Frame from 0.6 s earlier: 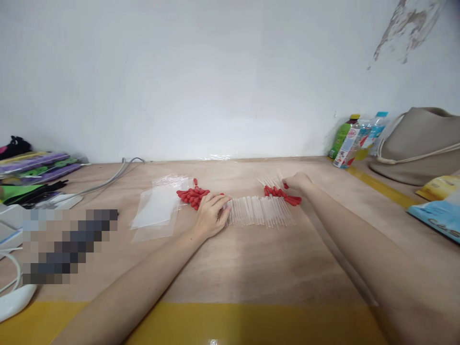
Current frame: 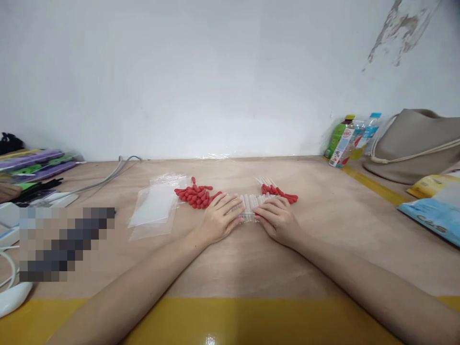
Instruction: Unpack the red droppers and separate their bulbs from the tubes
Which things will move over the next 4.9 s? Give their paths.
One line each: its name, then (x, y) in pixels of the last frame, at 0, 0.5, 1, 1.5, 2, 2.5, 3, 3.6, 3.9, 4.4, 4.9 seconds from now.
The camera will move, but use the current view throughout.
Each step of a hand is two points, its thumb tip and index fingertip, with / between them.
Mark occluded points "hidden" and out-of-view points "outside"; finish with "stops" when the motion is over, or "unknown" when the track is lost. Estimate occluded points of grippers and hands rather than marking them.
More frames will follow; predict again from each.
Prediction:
red rubber dropper bulb: (258, 215) (251, 220) (269, 214) (295, 182) (289, 191) (290, 193) hidden hidden hidden hidden hidden
clear dropper tube: (244, 214) (242, 220) (234, 213) (228, 208) (228, 211) hidden hidden hidden hidden hidden hidden
red rubber dropper bulb: hidden hidden hidden hidden hidden hidden (276, 186) (263, 210) (254, 213) (248, 219) (253, 220)
clear dropper tube: hidden hidden hidden hidden hidden hidden (269, 181) (246, 208) (242, 212) (241, 219) (243, 219)
left hand: (242, 220)/(247, 209) (242, 222)/(246, 220) (231, 217)/(237, 213) (227, 202)/(235, 195) (236, 214)/(239, 208) (234, 211)/(237, 203) (233, 210)/(237, 204) (236, 212)/(242, 197) (242, 216)/(247, 211) (240, 219)/(247, 215) (240, 221)/(247, 216)
right hand: (258, 216)/(253, 213) (252, 223)/(247, 219) (267, 216)/(259, 211) (294, 184)/(296, 184) (292, 190)/(290, 188) (290, 183)/(291, 185) (273, 187)/(277, 191) (261, 209)/(258, 203) (255, 215)/(250, 211) (250, 221)/(246, 218) (254, 222)/(249, 218)

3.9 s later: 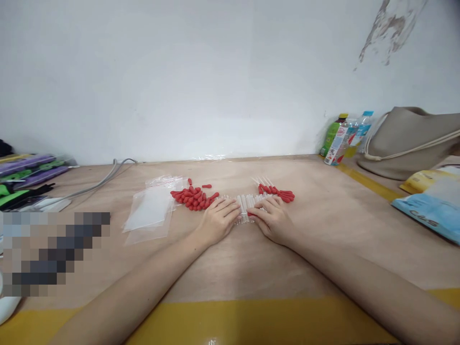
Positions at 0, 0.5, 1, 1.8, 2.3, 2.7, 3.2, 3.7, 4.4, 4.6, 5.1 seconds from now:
red rubber dropper bulb: (252, 214) (245, 220) (251, 220) (284, 180) (286, 186) (290, 189) hidden hidden hidden hidden hidden
clear dropper tube: (239, 213) (238, 220) (240, 220) (224, 209) (228, 210) (228, 211) hidden hidden hidden hidden hidden
red rubber dropper bulb: hidden hidden hidden hidden hidden hidden (272, 184) (265, 181) (253, 216) (248, 218) (250, 221)
clear dropper tube: hidden hidden hidden hidden hidden hidden (264, 179) (255, 178) (242, 216) (240, 218) (242, 221)
left hand: (239, 217)/(244, 212) (237, 220)/(244, 215) (237, 222)/(244, 217) (223, 205)/(230, 196) (229, 207)/(237, 203) (241, 219)/(243, 208) (240, 224)/(240, 204) (236, 216)/(237, 198) (243, 219)/(246, 215) (243, 221)/(246, 217) (242, 224)/(246, 222)
right hand: (252, 216)/(247, 212) (248, 221)/(243, 219) (251, 222)/(246, 219) (285, 184)/(281, 181) (289, 188)/(289, 186) (289, 189)/(288, 189) (265, 185)/(268, 189) (261, 183)/(263, 187) (249, 222)/(247, 209) (249, 221)/(246, 216) (251, 224)/(246, 220)

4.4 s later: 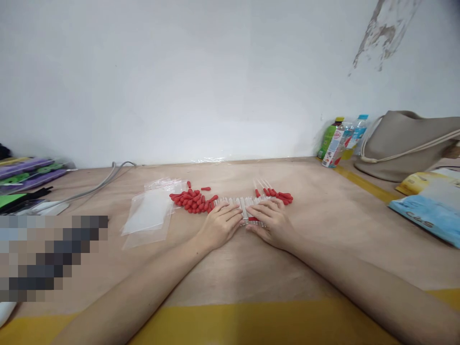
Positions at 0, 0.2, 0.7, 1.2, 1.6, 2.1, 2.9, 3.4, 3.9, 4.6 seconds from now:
red rubber dropper bulb: (252, 218) (247, 220) (249, 224) (254, 224) (282, 189) (288, 188) (285, 192) hidden hidden hidden
clear dropper tube: (241, 218) (239, 220) (241, 223) (243, 224) (236, 212) (230, 210) (231, 213) hidden hidden hidden
red rubber dropper bulb: (257, 194) (257, 194) (257, 194) (257, 194) (257, 194) (257, 194) (257, 194) (257, 194) (252, 181) (253, 214)
clear dropper tube: (255, 184) (255, 184) (255, 184) (255, 184) (255, 184) (255, 184) (255, 184) (255, 184) (244, 176) (242, 214)
left hand: (243, 221)/(245, 217) (242, 223)/(245, 219) (241, 226)/(245, 225) (241, 227)/(246, 224) (229, 215)/(234, 211) (230, 205)/(236, 202) (243, 223)/(244, 208) (236, 215)/(239, 206) (234, 213)/(236, 197) (241, 218)/(246, 213)
right hand: (248, 225)/(246, 211) (248, 223)/(245, 218) (250, 227)/(246, 222) (260, 227)/(249, 225) (283, 195)/(279, 190) (293, 191)/(291, 187) (290, 186)/(287, 189) (265, 186)/(268, 190) (251, 185)/(254, 186) (250, 219)/(247, 209)

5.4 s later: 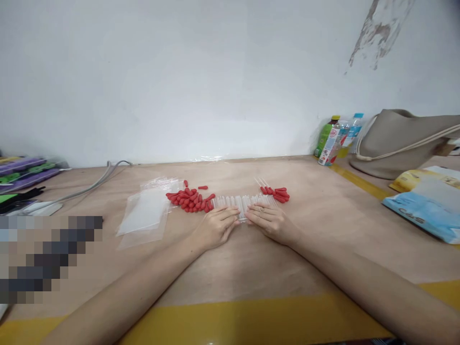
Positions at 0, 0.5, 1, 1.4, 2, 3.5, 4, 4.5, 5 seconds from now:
red rubber dropper bulb: (248, 220) (290, 176) (287, 182) (285, 186) hidden hidden hidden hidden hidden
clear dropper tube: (239, 220) (219, 206) (253, 207) (253, 211) hidden hidden hidden hidden hidden
red rubber dropper bulb: hidden hidden hidden hidden (274, 186) (247, 222) (250, 226) (254, 226) (277, 189)
clear dropper tube: hidden hidden hidden hidden (267, 181) (239, 222) (241, 226) (243, 226) (233, 210)
left hand: (237, 224)/(243, 220) (221, 205)/(225, 199) (249, 204)/(254, 205) (266, 227)/(262, 208) (255, 226)/(257, 212) (239, 226)/(242, 222) (239, 229)/(242, 226) (237, 230)/(243, 227) (223, 213)/(228, 208)
right hand: (251, 222)/(243, 218) (289, 181)/(288, 177) (289, 181)/(291, 179) (282, 183)/(282, 185) (269, 183)/(274, 186) (249, 226)/(244, 222) (253, 227)/(249, 224) (258, 228)/(251, 227) (280, 192)/(277, 190)

